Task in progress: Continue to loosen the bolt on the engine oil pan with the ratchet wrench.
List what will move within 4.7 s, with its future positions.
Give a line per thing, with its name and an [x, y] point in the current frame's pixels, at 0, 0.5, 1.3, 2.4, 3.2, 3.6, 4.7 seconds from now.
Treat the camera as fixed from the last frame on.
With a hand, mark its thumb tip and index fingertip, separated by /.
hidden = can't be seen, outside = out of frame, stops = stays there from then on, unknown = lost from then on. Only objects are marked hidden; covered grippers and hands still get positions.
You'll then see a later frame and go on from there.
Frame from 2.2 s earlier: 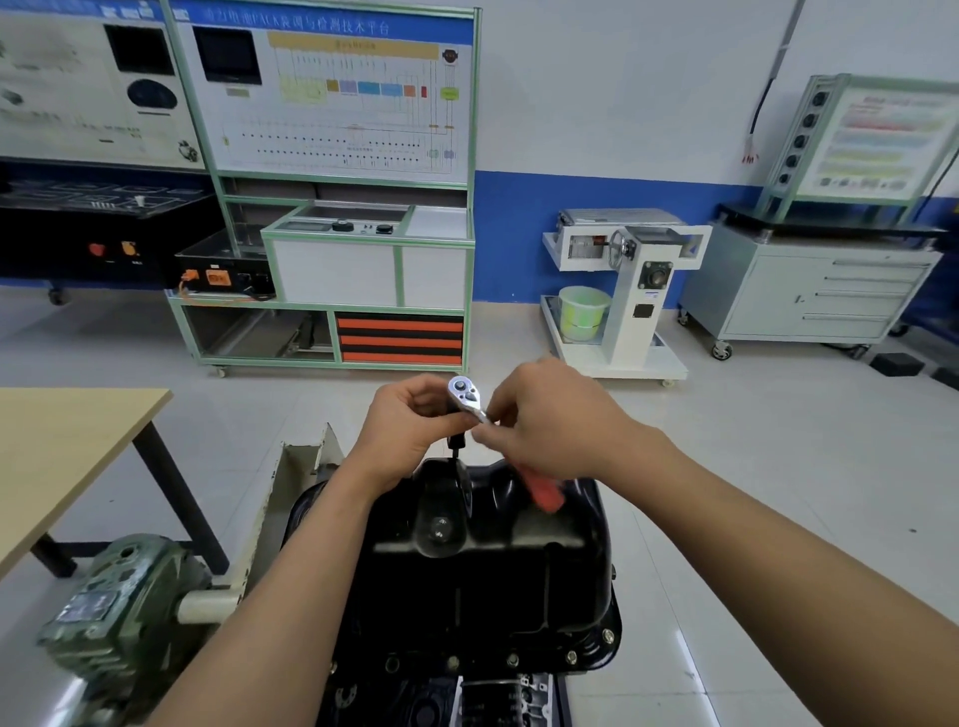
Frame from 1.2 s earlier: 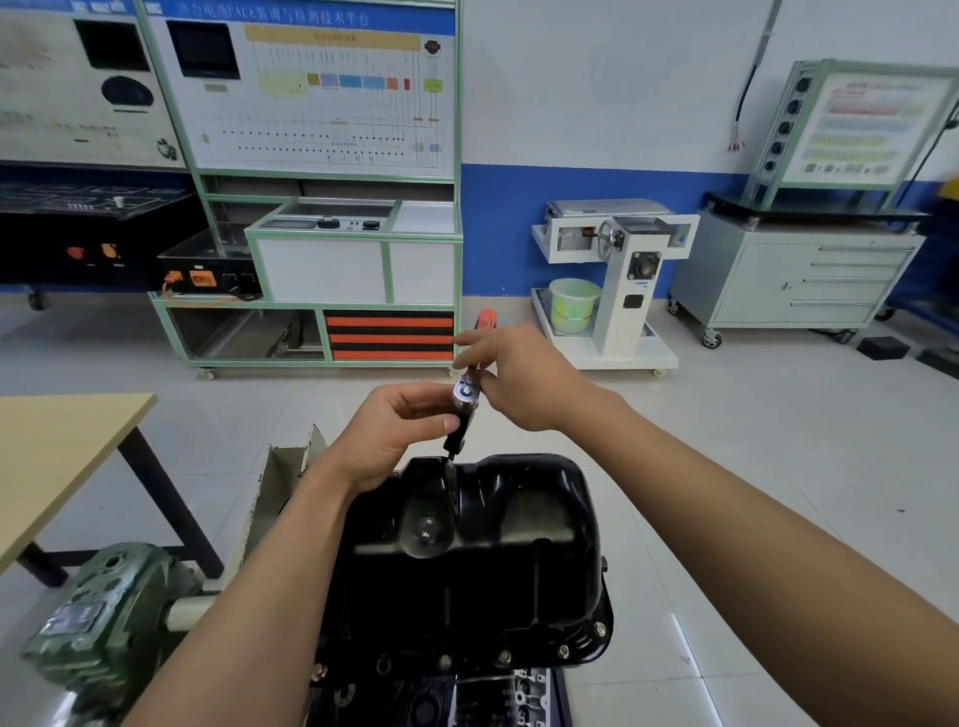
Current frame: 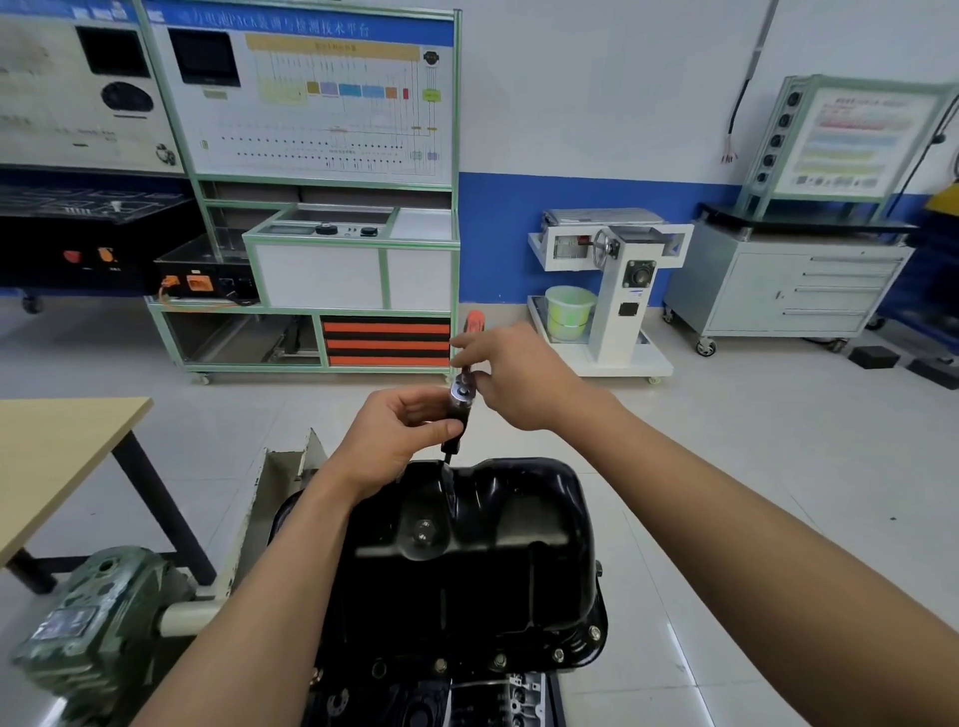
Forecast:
right hand: [482, 374]/[455, 361] [464, 412]/[499, 418] [484, 379]/[444, 358] [496, 396]/[489, 397] [486, 400]/[506, 405] [469, 422]/[500, 425] [463, 414]/[482, 425]

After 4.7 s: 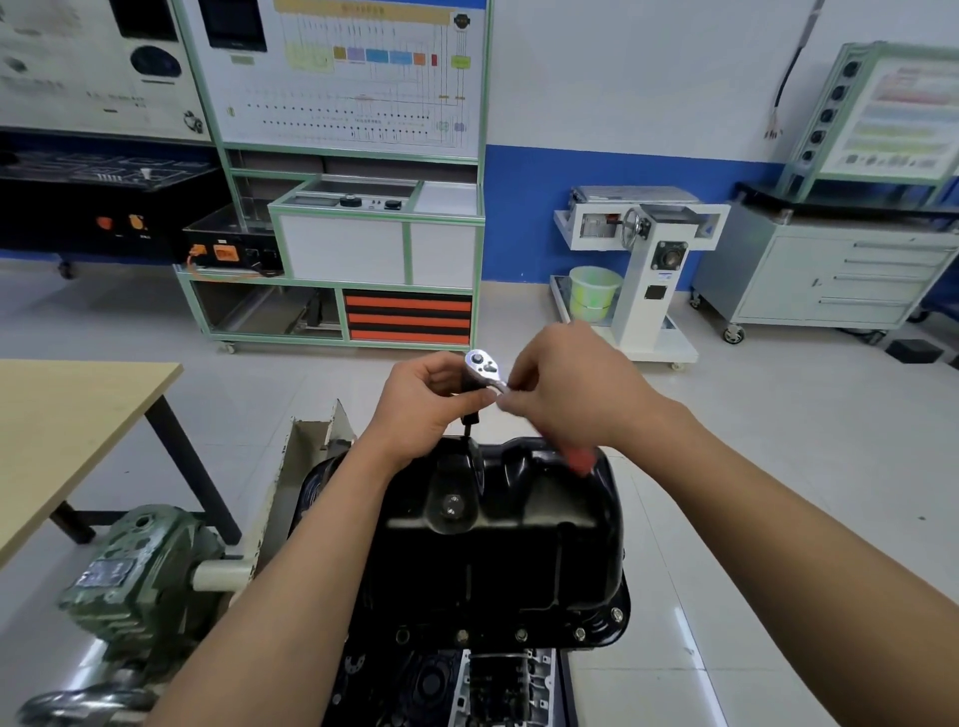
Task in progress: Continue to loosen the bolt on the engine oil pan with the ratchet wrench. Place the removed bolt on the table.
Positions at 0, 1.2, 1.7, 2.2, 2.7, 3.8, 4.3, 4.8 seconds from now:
red-handled ratchet wrench with socket extension: [485, 373] [482, 359] [478, 363] [474, 363] [472, 386] [509, 368] [517, 370] [518, 369]
left hand: [489, 401]/[487, 377] [484, 394]/[480, 369] [483, 399]/[483, 371] [485, 399]/[492, 376] [484, 389]/[485, 373] [521, 406]/[488, 392] [498, 403]/[518, 392] [511, 415]/[495, 389]
right hand: [496, 391]/[515, 403] [508, 363]/[502, 363] [511, 365]/[515, 377] [526, 361]/[477, 324] [462, 423]/[472, 423] [510, 386]/[531, 386] [534, 368]/[530, 362] [511, 379]/[532, 362]

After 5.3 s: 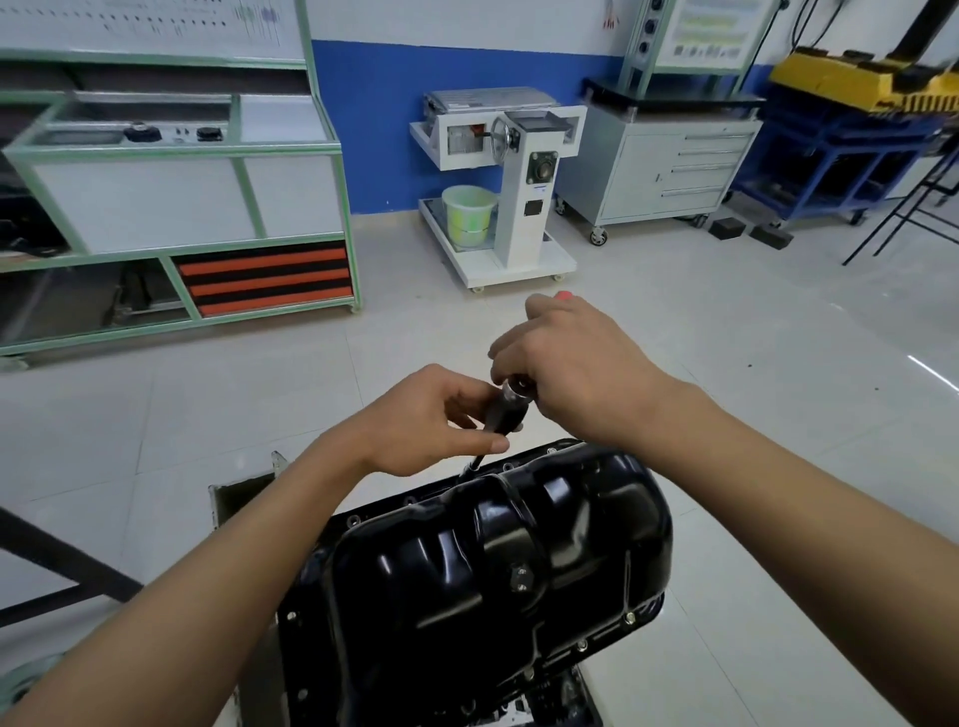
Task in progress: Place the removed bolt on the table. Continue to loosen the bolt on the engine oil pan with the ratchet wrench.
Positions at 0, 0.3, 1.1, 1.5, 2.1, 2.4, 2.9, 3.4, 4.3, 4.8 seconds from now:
red-handled ratchet wrench with socket extension: [517, 391] [515, 390] [539, 374] [559, 329] outside outside outside outside [508, 367] [552, 367]
small silver bolt: hidden hidden hidden [469, 413] outside outside outside outside hidden hidden
left hand: [501, 440]/[522, 419] [448, 478]/[468, 462] [459, 479]/[465, 486] [468, 421]/[474, 414] outside outside outside outside [505, 405]/[521, 378] [546, 409]/[543, 385]
right hand: [538, 372]/[519, 390] [529, 376]/[498, 383] [540, 373]/[536, 379] [557, 331]/[573, 344] outside outside outside outside [494, 394]/[546, 397] [543, 391]/[581, 385]

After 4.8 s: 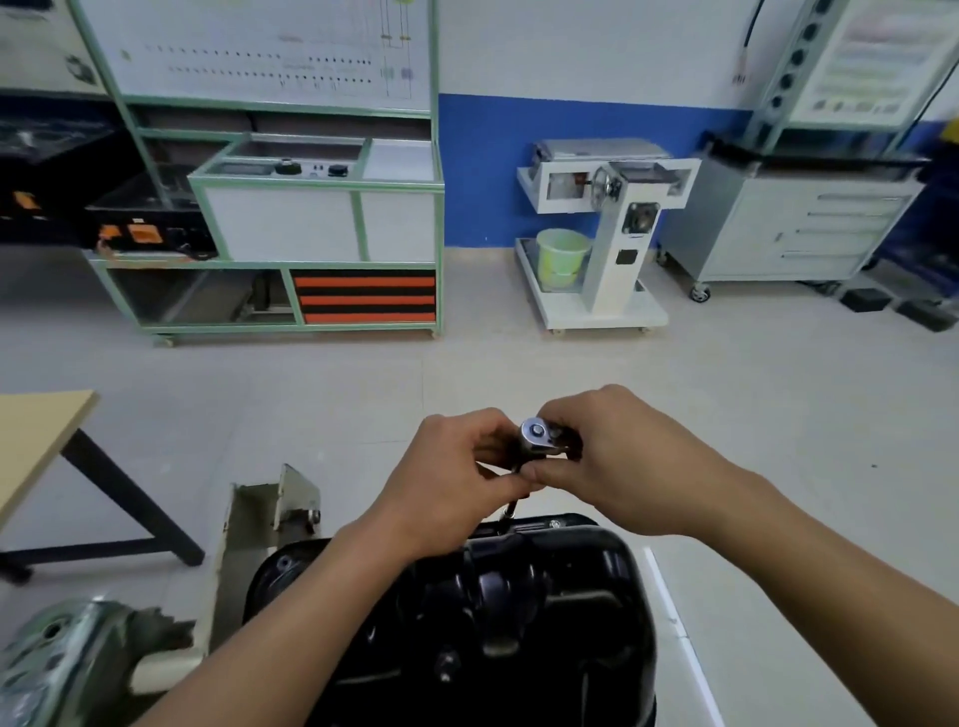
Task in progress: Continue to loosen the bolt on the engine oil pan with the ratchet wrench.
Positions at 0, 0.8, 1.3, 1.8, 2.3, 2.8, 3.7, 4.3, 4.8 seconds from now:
red-handled ratchet wrench with socket extension: [541, 436] [603, 450] [622, 477] [614, 472] [621, 473] [594, 443] [590, 435] [616, 454] [622, 441]
left hand: [531, 480]/[531, 454] [592, 486]/[586, 469] [620, 520]/[619, 499] [588, 508]/[628, 510] [611, 510]/[622, 513] [579, 486]/[610, 501] [600, 485]/[600, 476] [597, 475]/[603, 459] [608, 488]/[617, 472]
right hand: [523, 462]/[565, 464] [585, 467]/[617, 470] [584, 494]/[641, 478] [599, 485]/[634, 482] [586, 488]/[652, 476] [575, 439]/[623, 446] [608, 401]/[558, 398] [672, 507]/[699, 505] [698, 418]/[678, 427]

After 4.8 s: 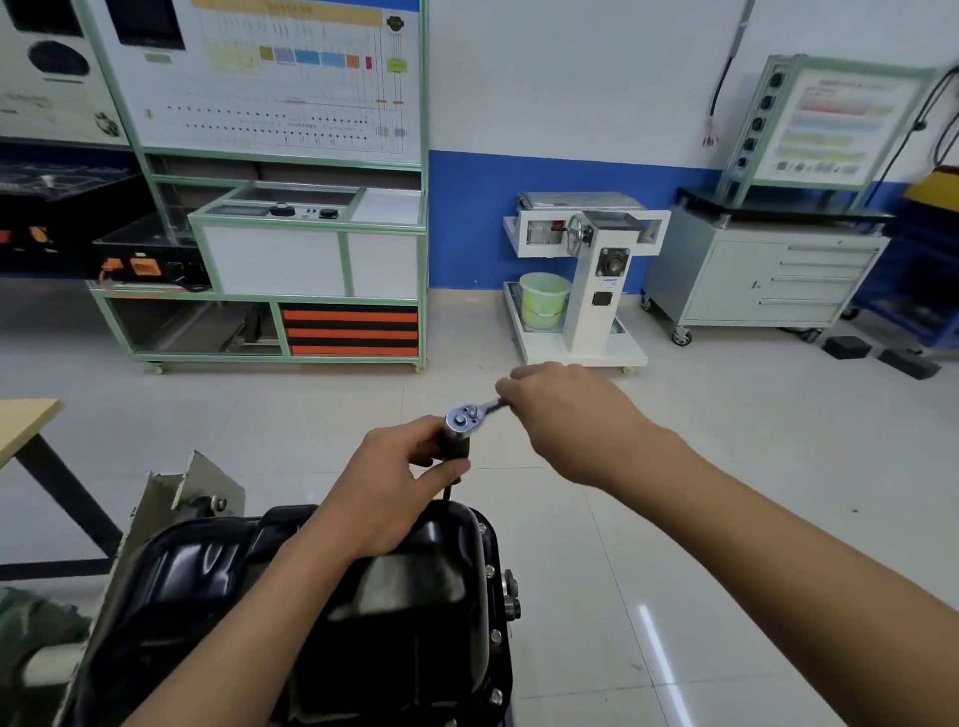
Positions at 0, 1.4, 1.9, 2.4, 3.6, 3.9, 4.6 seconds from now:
red-handled ratchet wrench with socket extension: [469, 418] [451, 430] [443, 425] [450, 433] [451, 438] [477, 424] [452, 445]
right hand: [534, 397]/[519, 407] [485, 389]/[461, 397] [516, 440]/[507, 445] [529, 429]/[508, 434] [485, 487]/[525, 493] [549, 398]/[528, 400] [464, 509]/[528, 527]

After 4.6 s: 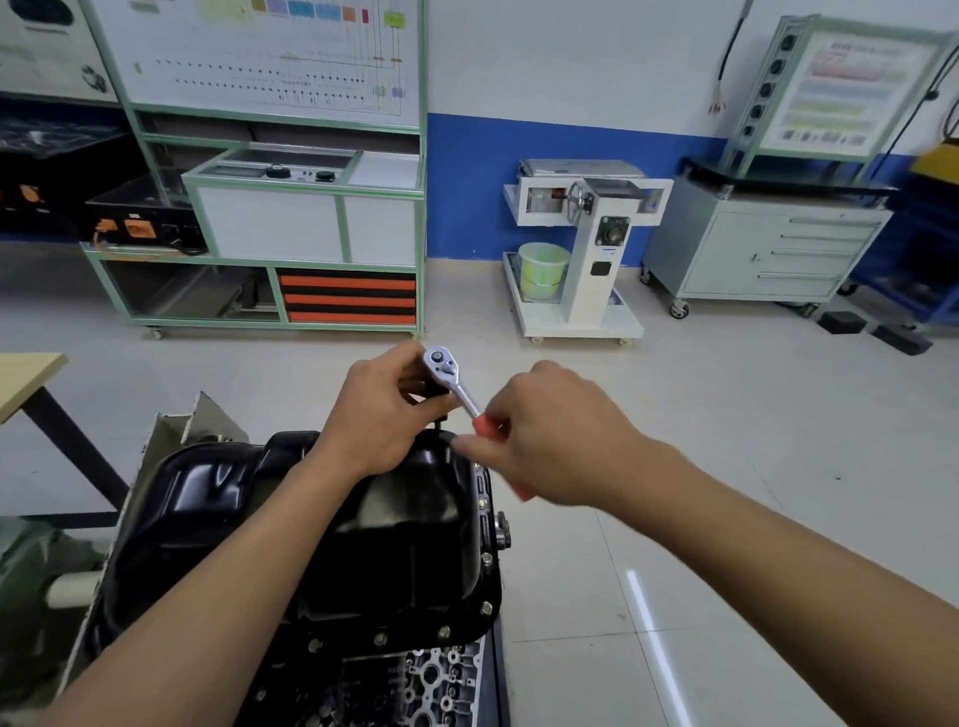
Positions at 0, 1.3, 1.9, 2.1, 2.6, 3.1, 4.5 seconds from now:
left hand: [455, 404]/[448, 379] [456, 405]/[441, 389] [455, 411]/[470, 385] [452, 408]/[456, 383] [458, 402]/[431, 386] [461, 413]/[468, 379] [458, 408]/[466, 389]
right hand: [458, 428]/[517, 443] [444, 446]/[513, 446] [533, 350]/[490, 321] [524, 361]/[466, 291] [478, 399]/[523, 430] [513, 348]/[491, 349] [510, 339]/[480, 346]

